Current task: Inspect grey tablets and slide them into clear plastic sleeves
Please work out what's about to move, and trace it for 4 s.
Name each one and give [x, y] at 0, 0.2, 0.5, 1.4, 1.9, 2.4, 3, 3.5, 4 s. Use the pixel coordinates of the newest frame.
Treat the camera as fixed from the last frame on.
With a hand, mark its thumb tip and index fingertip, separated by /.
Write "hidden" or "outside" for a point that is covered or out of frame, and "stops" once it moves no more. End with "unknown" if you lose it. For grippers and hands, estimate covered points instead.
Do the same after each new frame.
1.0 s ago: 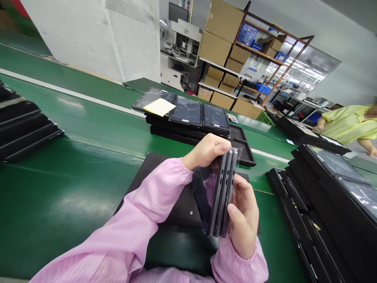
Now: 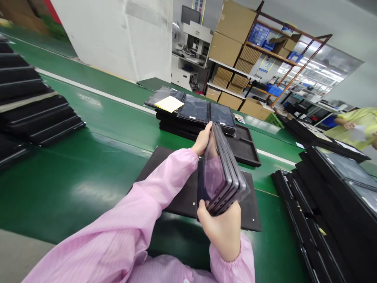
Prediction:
stack of grey tablets in clear sleeves: [221, 171] [205, 161] [200, 163] [202, 162] [203, 163] [203, 159] [215, 153] [239, 163] [228, 159]
right hand: [203, 200]/[206, 184] [190, 192]/[203, 162] [187, 198]/[200, 160] [202, 200]/[206, 167] [194, 206]/[205, 167] [193, 195]/[202, 164] [210, 171]/[220, 161] [238, 175]/[275, 178] [221, 172]/[236, 168]

